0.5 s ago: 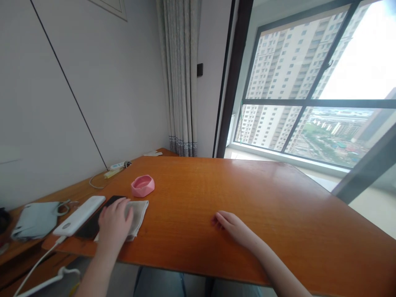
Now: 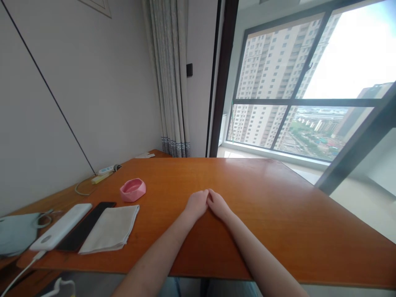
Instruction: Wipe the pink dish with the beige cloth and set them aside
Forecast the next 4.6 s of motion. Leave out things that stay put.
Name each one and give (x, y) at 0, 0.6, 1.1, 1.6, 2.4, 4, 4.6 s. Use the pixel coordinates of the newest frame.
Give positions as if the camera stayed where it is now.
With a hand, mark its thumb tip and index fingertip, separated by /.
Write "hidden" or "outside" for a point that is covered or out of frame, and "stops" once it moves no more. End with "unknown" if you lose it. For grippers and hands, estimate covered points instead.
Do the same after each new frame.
pink dish: (133, 190) (133, 190) (133, 190) (133, 190) (133, 190) (134, 190) (197, 195)
left hand: (207, 200)/(208, 199) (207, 201)/(206, 203) (206, 202)/(208, 200) (207, 202)/(208, 200) (208, 199)/(209, 199) (131, 186)/(128, 189) (189, 190)/(190, 192)
right hand: (207, 197)/(205, 198) (205, 197)/(204, 201) (206, 199)/(203, 199) (207, 200)/(204, 200) (203, 195)/(203, 195) (202, 197)/(201, 198) (209, 187)/(205, 188)

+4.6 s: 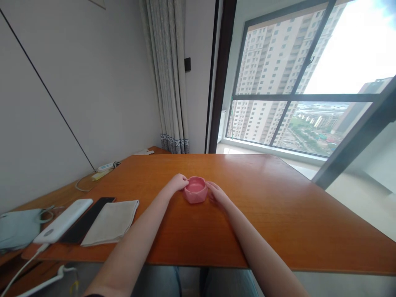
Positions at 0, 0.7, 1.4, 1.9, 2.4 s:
pink dish: (196, 190) (199, 197) stops
beige cloth: (113, 221) (113, 221) (118, 219) (177, 179) hidden
left hand: (188, 185)/(188, 187) (192, 189)/(191, 195) (109, 215)/(102, 218) (170, 172)/(170, 169) (193, 175)/(192, 176)
right hand: (207, 182)/(203, 183) (206, 188)/(206, 194) (203, 187)/(202, 191) (212, 177)/(207, 179) unknown

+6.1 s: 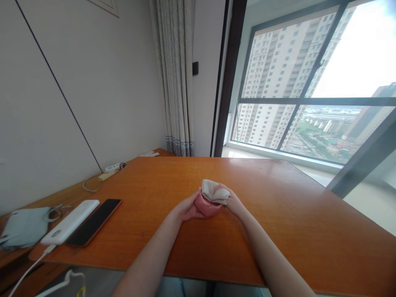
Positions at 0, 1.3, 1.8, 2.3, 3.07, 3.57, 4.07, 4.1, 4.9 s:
pink dish: (208, 205) (199, 190) (205, 196) (211, 191) (204, 192) (208, 209) (210, 193) stops
beige cloth: hidden (225, 181) (216, 184) (226, 182) (217, 182) (211, 188) (223, 181) stops
left hand: (201, 189)/(212, 194) (195, 185)/(195, 184) (198, 185)/(202, 183) (197, 184)/(205, 186) (196, 184)/(200, 182) (202, 192)/(209, 197) (197, 184)/(207, 187) stops

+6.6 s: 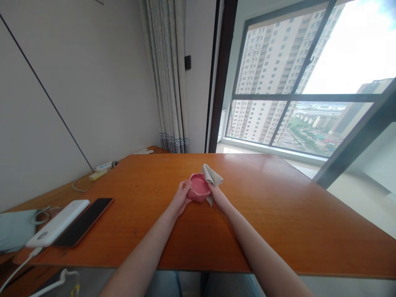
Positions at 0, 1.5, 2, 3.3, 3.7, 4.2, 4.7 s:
pink dish: (199, 187) (207, 192) (201, 188) (201, 194) (201, 190) (204, 191) (191, 180)
beige cloth: hidden (217, 204) (211, 203) (212, 207) (209, 206) (214, 205) (198, 204)
left hand: (192, 182)/(191, 181) (192, 182)/(200, 187) (192, 182)/(193, 184) (193, 183)/(197, 183) (190, 181)/(197, 186) (194, 184)/(199, 188) (183, 178)/(186, 180)

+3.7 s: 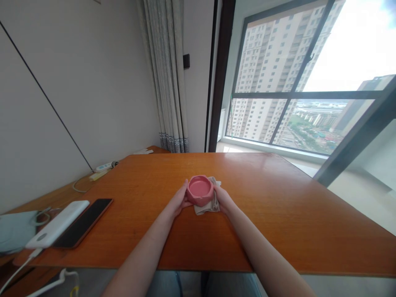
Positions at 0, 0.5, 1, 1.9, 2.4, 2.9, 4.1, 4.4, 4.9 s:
pink dish: (200, 190) (204, 190) (191, 180) (243, 180) (262, 184) stops
beige cloth: (209, 205) (213, 205) (198, 203) (201, 206) (201, 206) (201, 206) (196, 194) (200, 188) (199, 187)
left hand: (189, 180)/(197, 185) (194, 183)/(198, 187) (183, 178)/(186, 179) (200, 190)/(201, 194) (199, 191)/(201, 194) (200, 191)/(201, 194) (175, 178)/(175, 181) (175, 188)/(174, 187) (175, 188)/(174, 194)
right hand: (207, 183)/(205, 184) (209, 180)/(207, 182) (203, 191)/(201, 192) (252, 178)/(247, 177) (273, 182)/(272, 185) (273, 182)/(272, 186) (218, 190)/(218, 191) (227, 186)/(227, 185) (225, 197)/(225, 195)

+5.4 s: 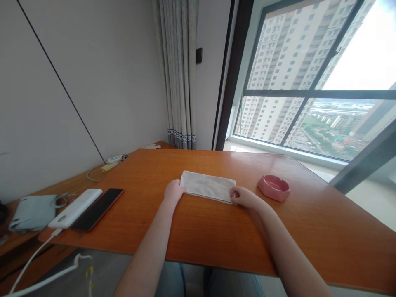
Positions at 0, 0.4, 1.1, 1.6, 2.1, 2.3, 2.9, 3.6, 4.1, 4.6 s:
beige cloth: (208, 186) (208, 188) (207, 187) (203, 188) (209, 187) (210, 188) (212, 192) (256, 200) (301, 225) (301, 225)
left hand: (183, 188)/(181, 189) (181, 186)/(179, 185) (182, 187)/(180, 187) (190, 176)/(188, 180) (213, 204)/(218, 191) (215, 202)/(221, 195) (206, 195)/(206, 185) (202, 194)/(202, 188) (203, 195)/(204, 188) (202, 195)/(205, 193)
right hand: (235, 201)/(232, 199) (235, 204)/(234, 202) (217, 194)/(216, 186) (205, 200)/(207, 188) (217, 190)/(220, 179) (220, 192)/(217, 188) (217, 195)/(222, 195) (268, 202)/(265, 182) (295, 210)/(293, 194) (201, 195)/(196, 197)

